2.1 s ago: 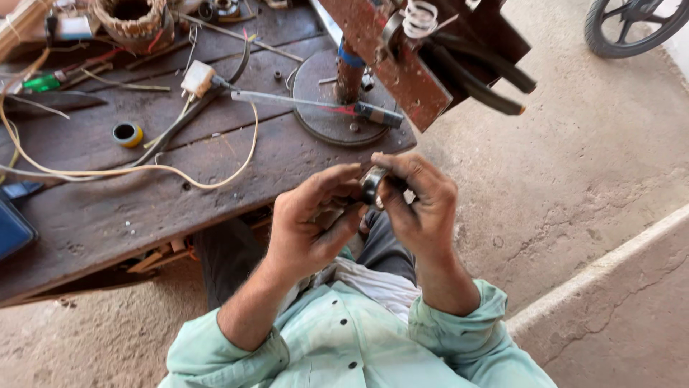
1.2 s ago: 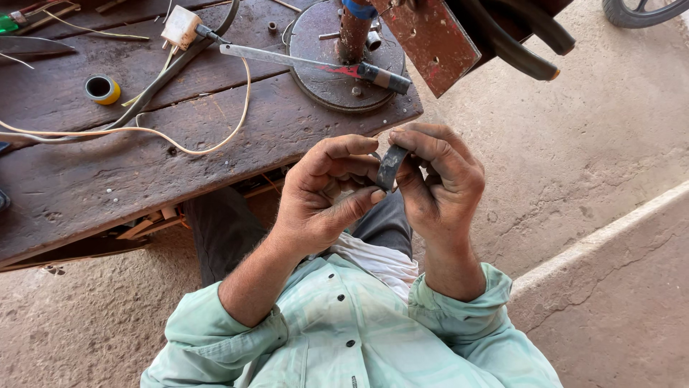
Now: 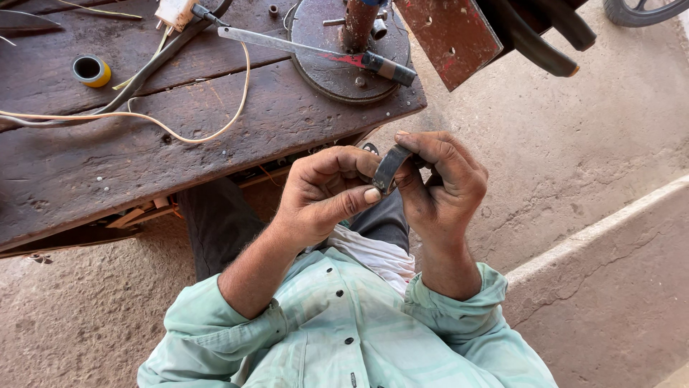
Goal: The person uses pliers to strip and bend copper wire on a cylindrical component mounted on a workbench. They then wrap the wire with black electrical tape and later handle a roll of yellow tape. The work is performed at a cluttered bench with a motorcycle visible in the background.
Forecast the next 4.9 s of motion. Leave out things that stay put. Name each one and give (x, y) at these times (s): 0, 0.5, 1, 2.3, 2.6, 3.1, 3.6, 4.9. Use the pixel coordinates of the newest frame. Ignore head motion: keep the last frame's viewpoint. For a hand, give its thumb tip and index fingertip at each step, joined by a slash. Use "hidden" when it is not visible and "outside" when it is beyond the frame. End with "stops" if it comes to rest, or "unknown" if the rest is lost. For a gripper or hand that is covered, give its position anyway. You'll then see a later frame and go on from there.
black electrical tape roll: (392, 169) (388, 167) (390, 169) (389, 180) (396, 182) (402, 180) (400, 194) (412, 189)
left hand: (372, 197)/(377, 169) (370, 192)/(379, 170) (372, 195)/(376, 174) (370, 185)/(371, 164) (377, 183)/(376, 168) (382, 186)/(383, 164) (383, 180)/(381, 169) (390, 186)/(398, 172)
right hand: (390, 156)/(404, 139) (391, 153)/(401, 137) (389, 156)/(401, 138) (393, 160)/(383, 146) (399, 164)/(388, 150) (409, 161)/(395, 144) (408, 170)/(397, 156) (422, 169)/(416, 155)

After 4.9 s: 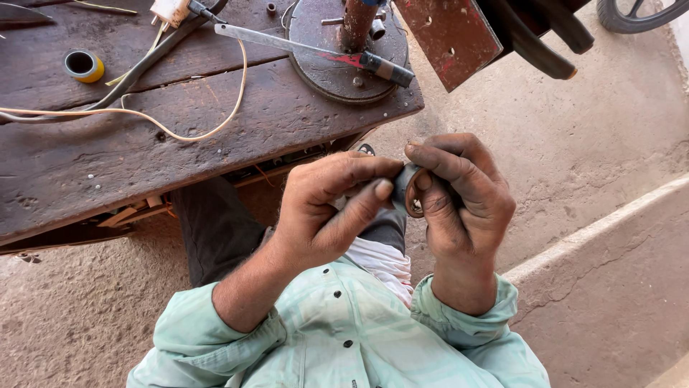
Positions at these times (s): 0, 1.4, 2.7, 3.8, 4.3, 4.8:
black electrical tape roll: (410, 190) (399, 176) outside outside outside outside
left hand: (388, 187)/(396, 172) (376, 180)/(375, 161) outside outside outside outside
right hand: (420, 170)/(414, 155) (403, 159)/(396, 142) outside outside outside outside

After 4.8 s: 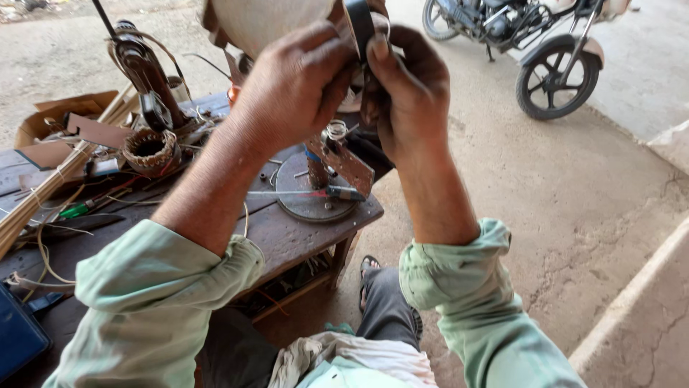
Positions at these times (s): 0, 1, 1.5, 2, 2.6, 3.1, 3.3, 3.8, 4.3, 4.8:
black electrical tape roll: (360, 26) (373, 80) (358, 57) outside (377, 12) (369, 37) (386, 30) (341, 2) (342, 15) (371, 46)
white motor lead wire: (363, 47) (370, 44) hidden hidden hidden (359, 33) (363, 31) (372, 27) (357, 18) (366, 15)
left hand: (350, 71)/(348, 59) (348, 63)/(340, 56) (336, 64)/(343, 51) (353, 7)/(350, 2) (403, 39)/outside (379, 56)/(357, 26) (375, 68)/(360, 40) (355, 35)/(344, 25) (348, 24)/outside (357, 53)/(357, 16)
right hand: (380, 47)/(371, 41) (354, 112)/(380, 93) (381, 81)/(366, 64) outside (395, 5)/outside (384, 20)/(378, 14) (381, 12)/(378, 6) (385, 20)/(380, 20) (365, 41)/(364, 29) (381, 13)/(383, 10)

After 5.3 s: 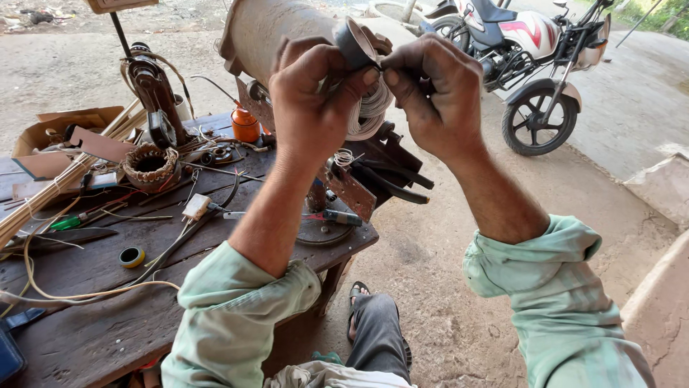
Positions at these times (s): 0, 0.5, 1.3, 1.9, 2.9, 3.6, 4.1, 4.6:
black electrical tape roll: (356, 45) (379, 91) (363, 46) (376, 94) (354, 52) (375, 89) (380, 72) (360, 45)
white motor lead wire: (381, 67) (379, 63) (382, 63) (370, 70) (374, 81) (384, 66) (387, 61) (381, 63)
left hand: (373, 72)/(356, 69) (349, 74)/(375, 58) (375, 70)/(365, 64) (359, 71)/(370, 51) (365, 81)/(354, 69) (374, 108)/(374, 62) (360, 71)/(372, 47) (370, 82)/(337, 2)
right hand: (387, 65)/(391, 67) (384, 60)/(386, 54) (389, 63)/(391, 65) (374, 71)/(385, 68) (377, 83)/(382, 79) (390, 66)/(395, 59) (391, 70)/(395, 61) (386, 65)/(395, 59)

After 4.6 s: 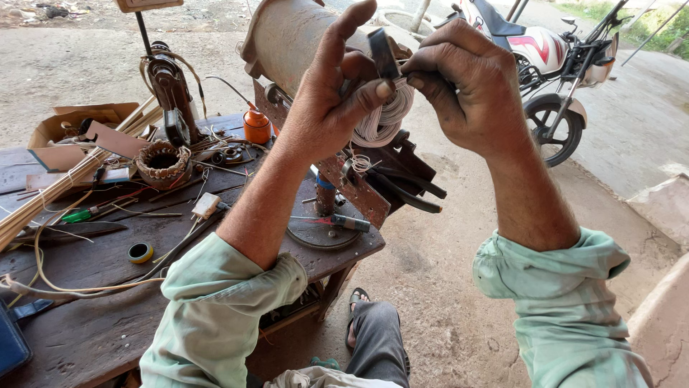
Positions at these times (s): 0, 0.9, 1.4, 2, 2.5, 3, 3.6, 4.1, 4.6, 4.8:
black electrical tape roll: (383, 55) (395, 106) (401, 115) (386, 113) (389, 58) (399, 72) (397, 121) (408, 135) (393, 79) (395, 96)
white motor lead wire: (401, 73) (410, 82) (413, 82) (410, 93) hidden hidden (410, 87) (399, 94) (410, 80) (410, 89)
left hand: (391, 91)/(363, 13) (380, 93)/(390, 27) (381, 97)/(387, 73) (359, 114)/(379, 100) (363, 104)/(369, 94) (372, 108)/(372, 96) (382, 110)/(383, 100) (377, 117)/(380, 112) (368, 123)/(378, 111) (372, 119)/(377, 111)
right hand: (405, 75)/(414, 70) (404, 94)/(403, 87) (399, 97)/(393, 82) (400, 141)/(395, 116) (370, 76)/(390, 75) (371, 99)/(381, 96) (402, 110)/(404, 91) (421, 120)/(400, 115) (385, 81)/(402, 98) (392, 94)/(390, 122)

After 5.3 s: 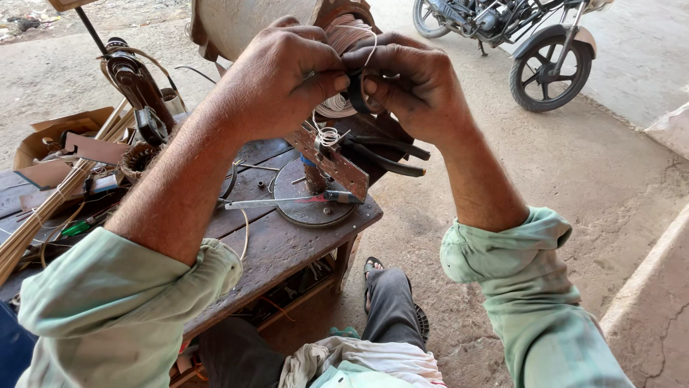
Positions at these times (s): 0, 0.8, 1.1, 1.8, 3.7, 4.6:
black electrical tape roll: (363, 93) (366, 92) (367, 92) (345, 65) (397, 141) hidden
left hand: (341, 83)/(338, 80) (331, 97)/(336, 91) (338, 92)/(336, 85) (342, 89)/(339, 84) (297, 36)/(294, 31) (311, 156)/(304, 128)
right hand: (365, 81)/(359, 66) (343, 52)/(351, 47) (378, 69)/(357, 62) (367, 87)/(359, 60) (400, 127)/(406, 123) (364, 114)/(375, 107)

